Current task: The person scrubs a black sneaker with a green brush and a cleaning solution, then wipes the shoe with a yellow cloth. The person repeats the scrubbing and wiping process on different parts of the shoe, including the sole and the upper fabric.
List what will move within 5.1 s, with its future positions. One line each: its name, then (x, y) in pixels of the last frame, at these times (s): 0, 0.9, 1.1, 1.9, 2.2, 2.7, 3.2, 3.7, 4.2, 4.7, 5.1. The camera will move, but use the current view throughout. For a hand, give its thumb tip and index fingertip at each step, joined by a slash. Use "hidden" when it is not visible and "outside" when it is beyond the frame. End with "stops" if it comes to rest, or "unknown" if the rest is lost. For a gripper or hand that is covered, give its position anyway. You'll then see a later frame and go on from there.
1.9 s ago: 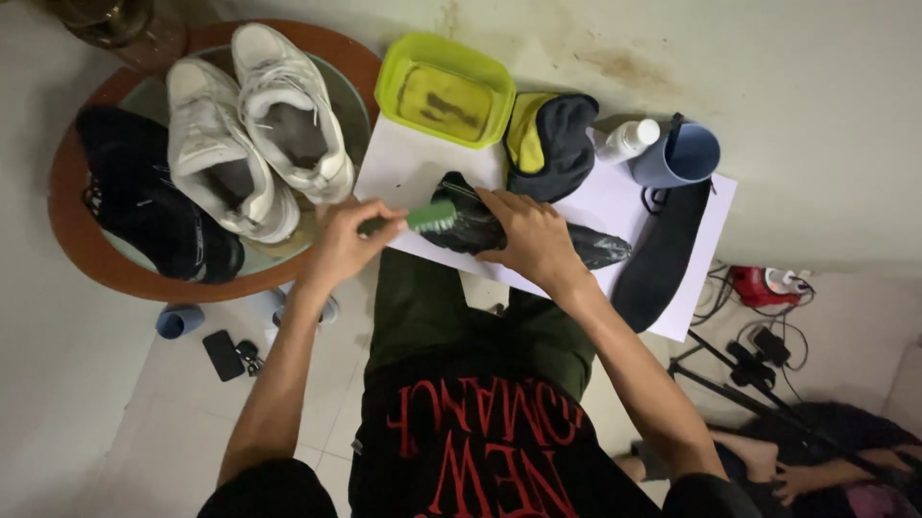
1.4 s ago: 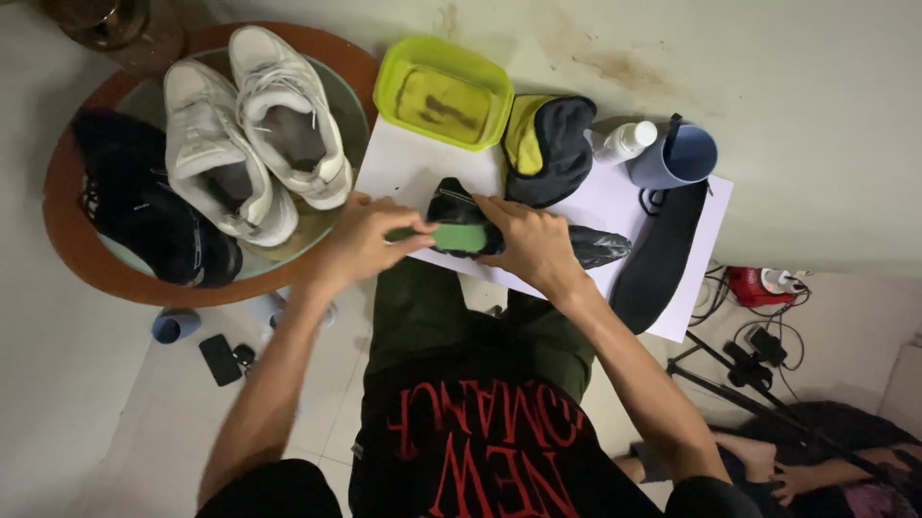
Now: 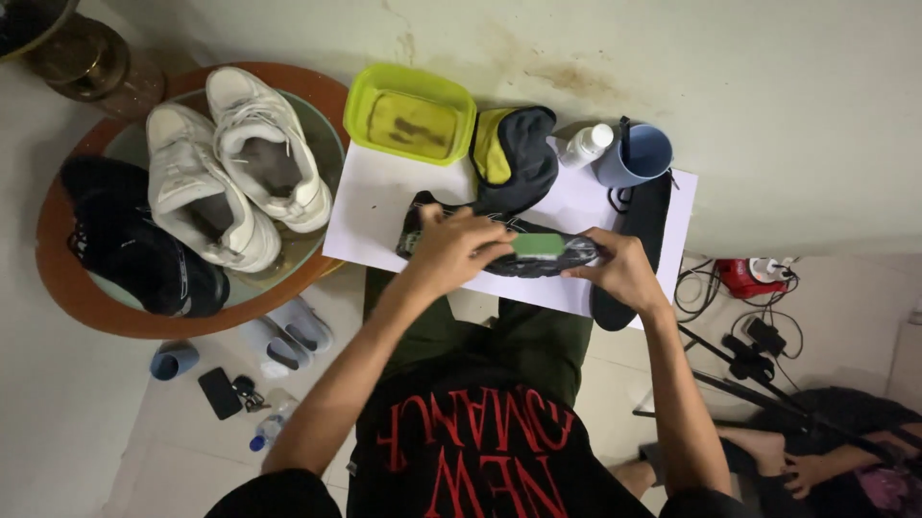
black sneaker with white stripes: (504, 242) (507, 237) (512, 237) (504, 234) (506, 238) (508, 235) (505, 235) (503, 237) (512, 233) (514, 226) (520, 228)
green scrubbing brush: (524, 245) (506, 221) (561, 206) (499, 212) (521, 216) (577, 230) (565, 219) (535, 223) (502, 222) (437, 211) (396, 216)
left hand: (516, 249)/(506, 248) (488, 228)/(484, 227) (540, 211)/(537, 205) (479, 227)/(474, 218) (497, 227)/(497, 218) (551, 237)/(547, 233) (546, 227)/(539, 220) (519, 235)/(514, 231) (488, 230)/(484, 225) (429, 221)/(423, 217) (384, 223)/(379, 223)
right hand: (563, 278)/(568, 246) (540, 251)/(556, 218) (528, 240)/(546, 206) (525, 245)/(540, 210) (530, 248)/(546, 216) (535, 258)/(548, 226) (542, 253)/(558, 222) (555, 252)/(568, 229) (573, 246)/(576, 231) (583, 237)/(585, 206) (593, 247)/(595, 218)

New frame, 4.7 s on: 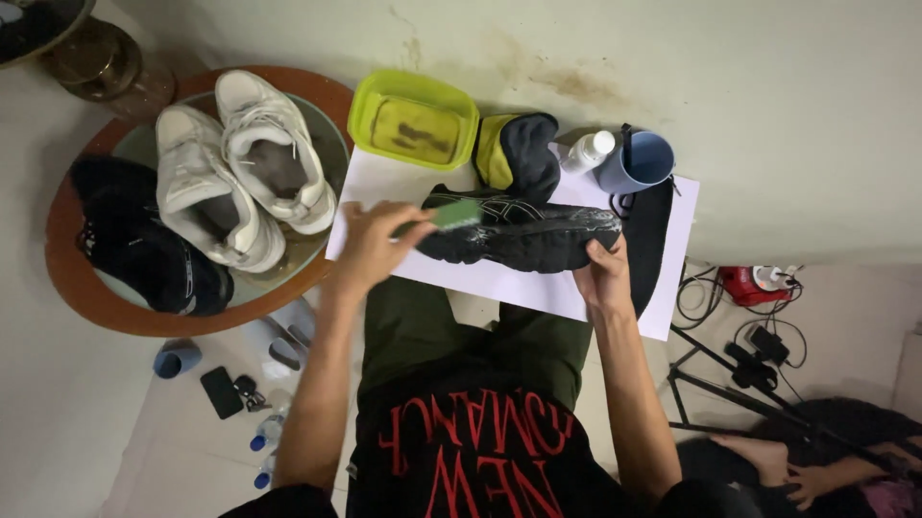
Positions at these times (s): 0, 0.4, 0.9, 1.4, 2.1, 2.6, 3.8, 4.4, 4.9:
green scrubbing brush: (444, 217) (403, 222) (418, 219) (376, 115) (379, 123) stops
yellow and dark grey cloth: (516, 154) (516, 154) (516, 154) (516, 154) (514, 172) (405, 242) (446, 240) (513, 237) (551, 226)
left hand: (435, 227)/(429, 223) (390, 229)/(386, 229) (404, 222)/(403, 227) (375, 143)/(367, 114) (435, 268)/(420, 203) (449, 257)/(433, 218) (450, 268)/(471, 179) (457, 264)/(473, 201) (452, 272)/(465, 211)
right hand: (587, 244)/(590, 214) (596, 255)/(598, 227) (598, 253)/(599, 222) (603, 247)/(610, 211) (513, 168)/(500, 148) (427, 268)/(424, 247) (447, 270)/(456, 258) (500, 268)/(523, 249) (547, 250)/(574, 241)

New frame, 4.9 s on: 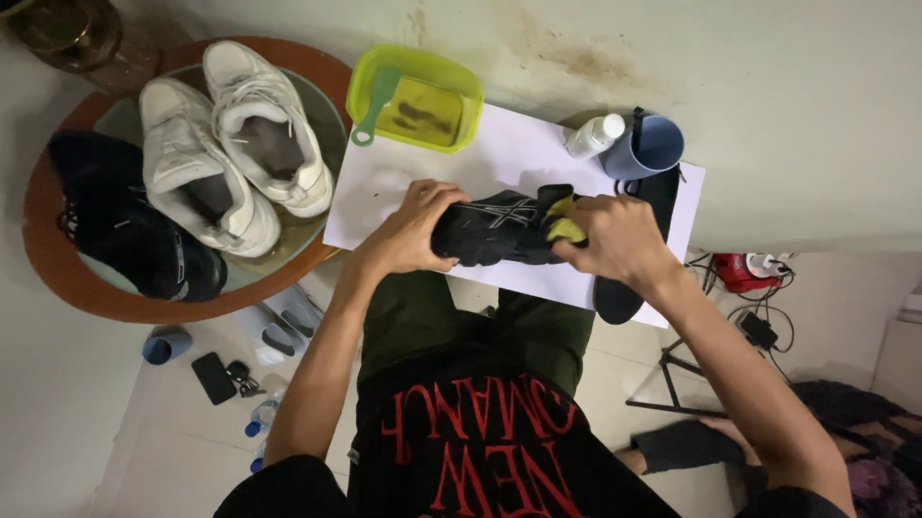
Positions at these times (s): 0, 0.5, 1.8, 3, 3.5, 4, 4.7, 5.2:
black sneaker with white stripes: (516, 229) (506, 239) (478, 243) (477, 250) (470, 234) (495, 228) (476, 227) (481, 226)
yellow and dark grey cloth: (562, 219) (611, 208) (555, 195) (544, 214) (560, 188) (541, 145) (546, 136) (550, 134)
left hand: (454, 262)/(468, 199) (434, 274)/(446, 210) (445, 197)/(444, 233) (431, 209)/(447, 240) (432, 256)/(451, 181) (472, 254)/(497, 165) (449, 233)/(455, 164) (454, 234)/(458, 171)
right hand: (554, 242)/(581, 232) (609, 221)/(615, 233) (540, 210)/(548, 204) (555, 215)/(546, 197) (557, 172)/(560, 165) (515, 147)/(533, 103) (551, 195)/(544, 165) (551, 192)/(561, 145)

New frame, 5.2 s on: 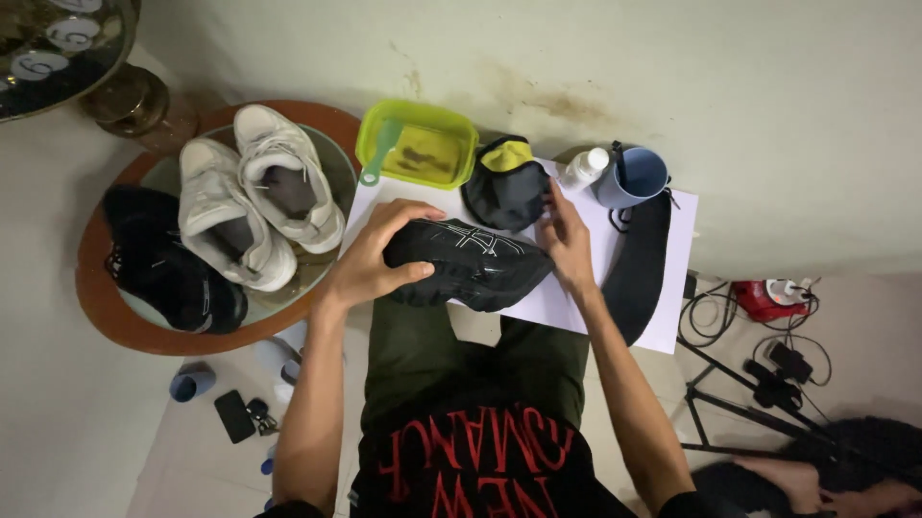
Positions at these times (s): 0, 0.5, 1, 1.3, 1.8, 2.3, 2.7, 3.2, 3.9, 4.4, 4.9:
black sneaker with white stripes: (465, 265) (480, 270) (474, 229) (482, 231) (458, 241) (457, 242) (469, 242) (489, 222) (511, 236) (512, 237) (507, 245)
yellow and dark grey cloth: (507, 183) (502, 211) (524, 207) (524, 207) (524, 207) (522, 233) (564, 210) (590, 221) stops
small white bottle: (585, 168) (585, 168) (585, 168) (595, 165) (559, 169) (546, 172) (546, 172) hidden hidden hidden hidden
left hand: (439, 273)/(444, 214) (449, 280)/(453, 224) (469, 227)/(432, 153) (478, 237)/(450, 163) (474, 266)/(448, 172) (473, 266)/(458, 174) (488, 270)/(481, 183) (513, 243)/(491, 146) (530, 193)/(511, 135) (530, 199)/(519, 146) (531, 199)/(514, 152)
right hand: (543, 229)/(549, 185) (522, 233)/(515, 213) (567, 209)/(580, 189) (563, 196)/(591, 183) (543, 186)/(569, 179) (531, 256)/(542, 223) (560, 226)/(578, 196) (500, 212)/(514, 177) (512, 237)/(513, 219) (512, 236)/(517, 226) (518, 223)/(524, 196)

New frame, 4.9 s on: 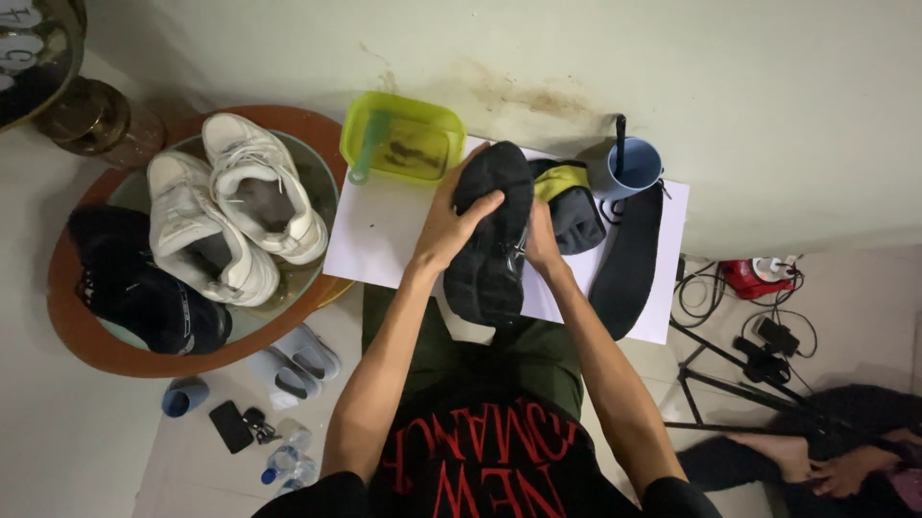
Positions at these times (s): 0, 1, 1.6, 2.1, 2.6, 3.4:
black sneaker with white stripes: (490, 235) (504, 205) (509, 209) (506, 198) (506, 198) (492, 198)
black toothbrush: (619, 144) (619, 144) (619, 144) (615, 151) (611, 157) (397, 142)
left hand: (510, 187)/(490, 140) (525, 158)/(491, 126) (534, 151)/(516, 107) (623, 136)/(621, 117) (601, 132)/(594, 145) (387, 169)/(385, 151)
right hand: (501, 212)/(506, 184) (515, 210)/(542, 165) (525, 214)/(545, 172) (595, 171)/(664, 148) (597, 172)/(670, 144) (505, 206)/(532, 162)

